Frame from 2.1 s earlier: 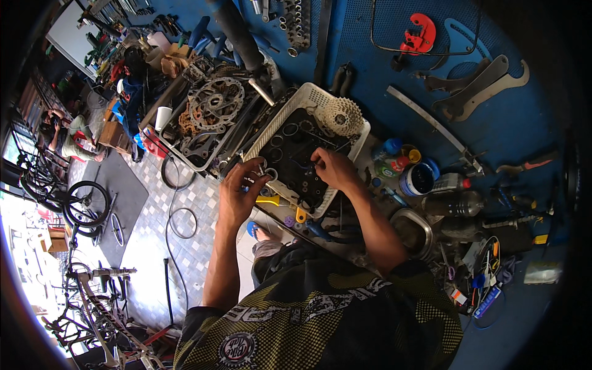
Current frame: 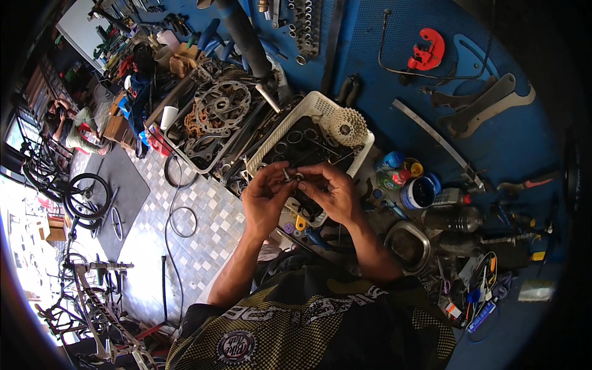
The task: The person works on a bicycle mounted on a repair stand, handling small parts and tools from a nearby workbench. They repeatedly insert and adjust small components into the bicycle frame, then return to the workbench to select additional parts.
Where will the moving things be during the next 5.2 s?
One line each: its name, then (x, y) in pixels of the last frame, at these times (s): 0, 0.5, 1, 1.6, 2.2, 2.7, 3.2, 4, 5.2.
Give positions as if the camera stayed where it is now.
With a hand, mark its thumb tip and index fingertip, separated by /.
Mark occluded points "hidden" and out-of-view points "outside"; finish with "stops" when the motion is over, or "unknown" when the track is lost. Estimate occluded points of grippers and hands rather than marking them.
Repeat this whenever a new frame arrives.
short silver bolt: (286, 174) (289, 182) (287, 184) (299, 190) (296, 191) (297, 187) (298, 184) (303, 190) (295, 191)
short silver bolt: (299, 177) (303, 182) (306, 184) (308, 189) (307, 189) (309, 186) (309, 182) (317, 189) (307, 191)
left hand: (293, 185)/(284, 162) (295, 192)/(285, 169) (294, 195)/(287, 171) (305, 202)/(298, 179) (303, 201)/(297, 178) (307, 199)/(299, 173) (305, 194)/(298, 171) (313, 206)/(305, 176) (306, 206)/(299, 174)
right hand: (302, 187)/(301, 169) (304, 188)/(306, 175) (310, 197)/(313, 190) (314, 202)/(318, 193) (357, 195)/(370, 170) (405, 213)/(426, 194) (408, 211)/(429, 196) (356, 231)/(345, 194) (396, 199)/(406, 176)

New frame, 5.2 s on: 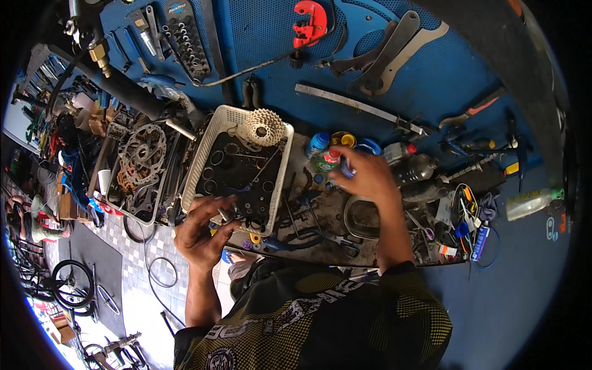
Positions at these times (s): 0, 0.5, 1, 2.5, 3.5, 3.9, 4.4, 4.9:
short silver bolt: (224, 216) (240, 207) (252, 202) (172, 255) outside outside outside hidden
short silver bolt: (235, 211) (250, 204) (259, 200) (182, 256) outside outside outside outside
long black hex key: hidden hidden hidden (298, 210) outside outside outside outside
left hand: (241, 225)/(220, 199) (251, 217)/(239, 197) (258, 215)/(250, 189) (182, 264)/(170, 246) outside outside outside outside
right hand: (335, 180)/(337, 153) (360, 188)/(371, 168) (298, 204)/(268, 191) (298, 213)/(304, 196) outside outside outside outside

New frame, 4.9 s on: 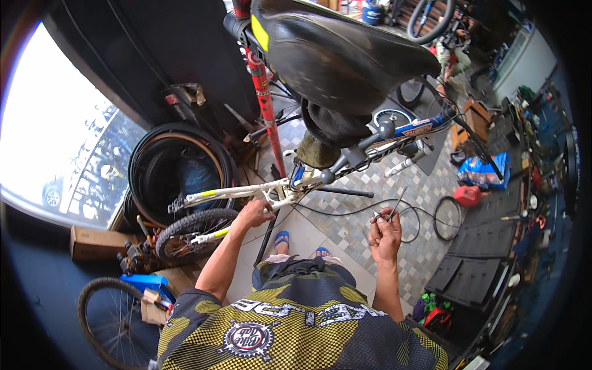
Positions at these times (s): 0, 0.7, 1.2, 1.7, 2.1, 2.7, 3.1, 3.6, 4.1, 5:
short silver bolt: (377, 215) (341, 239) (335, 223) (328, 206) (321, 189) (320, 204) (296, 208) hidden hidden (317, 208)
long black hex key: (397, 204) (359, 231) (360, 212) (342, 191) (336, 189) (342, 198) (314, 202) (316, 207) (330, 213) (338, 208)
white bicycle rear swingarm: (252, 198) (258, 191) (250, 187) (256, 183) (257, 182) (259, 183) (259, 183) (256, 185) (260, 183) (263, 181)
left hand: (274, 219)/(270, 212) (274, 229)/(277, 220) (262, 234)/(269, 220) (268, 233)/(274, 218) (269, 232)/(276, 218) (270, 233)/(277, 219) (271, 233)/(277, 219) (272, 233)/(279, 218) stops
right hand: (380, 219)/(382, 211) (347, 237)/(345, 235) (350, 215)/(342, 222) (319, 197)/(326, 186) (312, 195)/(321, 181) (314, 204)/(325, 201) (300, 209)/(300, 210) (304, 211)/(303, 207) (314, 215)/(316, 209) (318, 210)/(323, 204)

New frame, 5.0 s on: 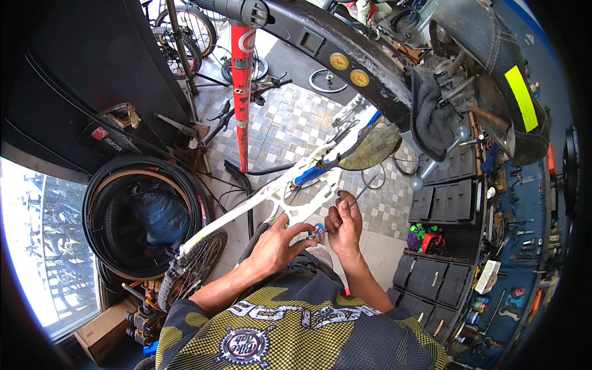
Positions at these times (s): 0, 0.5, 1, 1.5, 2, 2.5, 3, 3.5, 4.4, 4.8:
short silver bolt: (312, 235) (311, 236) (310, 235) (312, 235) (312, 233) (314, 231) (311, 230) (311, 231) (311, 233) (271, 189)
short silver bolt: (338, 201) (354, 192) (335, 186) (335, 188) (334, 185) (333, 189) (332, 192) (332, 191) hidden hidden
long black hex key: (360, 193) (371, 186) (354, 181) (353, 180) (350, 180) (356, 179) (348, 184) (347, 184) (338, 186) (336, 189)
left hand: (312, 246)/(311, 228) (311, 247)/(311, 228) (313, 247)/(311, 227) (314, 246)/(314, 228) (315, 245)/(312, 226) (315, 241)/(313, 224) (313, 241)/(313, 224) (309, 241)/(312, 223) (314, 243)/(312, 225) (275, 201)/(274, 185)
right hand: (344, 202)/(339, 194) (345, 194)/(347, 182) (337, 188)/(333, 181) (337, 187)/(334, 183) (338, 186)/(331, 180) (348, 192)/(345, 172) (336, 196)/(334, 189) (332, 197)/(334, 192) (339, 192)/(324, 187) (340, 191)/(318, 185)

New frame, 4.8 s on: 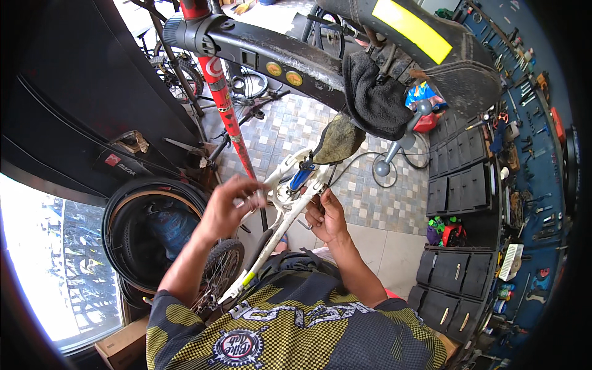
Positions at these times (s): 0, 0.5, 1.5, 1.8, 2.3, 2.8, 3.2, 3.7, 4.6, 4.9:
short silver bolt: (260, 193) (277, 158) hidden hidden hidden hidden hidden hidden hidden hidden
long black hex key: (327, 188) (329, 182) (330, 187) (329, 182) (329, 180) (329, 180) (329, 180) (341, 183) (342, 206) (340, 206)
left hand: (264, 204)/(263, 189) (275, 152)/(288, 156) (284, 166)/(278, 159) (291, 173)/(279, 154) (292, 170)/(279, 159) (291, 170)/(279, 159) (290, 172)/(277, 160) (279, 149)/(280, 153) (332, 208)/(338, 202) (335, 204)/(344, 197)
right hand: (331, 190)/(310, 186) (326, 191)/(323, 199) (327, 196)/(319, 200) (324, 191)/(320, 196) (325, 191)/(316, 192) (325, 191)/(314, 189) (324, 190)/(317, 194) (321, 189)/(325, 192) (352, 217)/(351, 208) (348, 216)/(347, 206)

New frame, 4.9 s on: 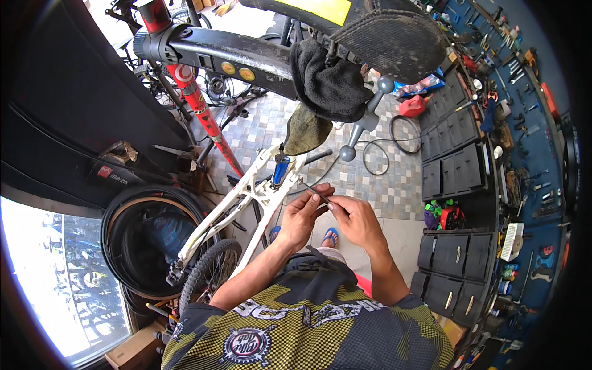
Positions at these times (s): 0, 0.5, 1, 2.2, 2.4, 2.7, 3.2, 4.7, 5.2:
long black hex key: (322, 196) (338, 205) (338, 207) (335, 212) stops
left hand: (316, 195)/(326, 187) (318, 195)/(325, 195) (319, 193)/(325, 196) (312, 190)/(319, 192) (312, 190)/(320, 192) (311, 188)/(319, 190) (334, 213)/(343, 209) (326, 198)/(330, 203) (330, 203)/(336, 201)
right hand: (330, 205)/(329, 196) (361, 227)/(358, 220) (368, 235)/(368, 220) (362, 229)/(364, 211) (363, 233)/(359, 220) (369, 232)/(370, 216) (361, 227)/(352, 221) (379, 226)/(383, 197) (373, 213)/(368, 203)

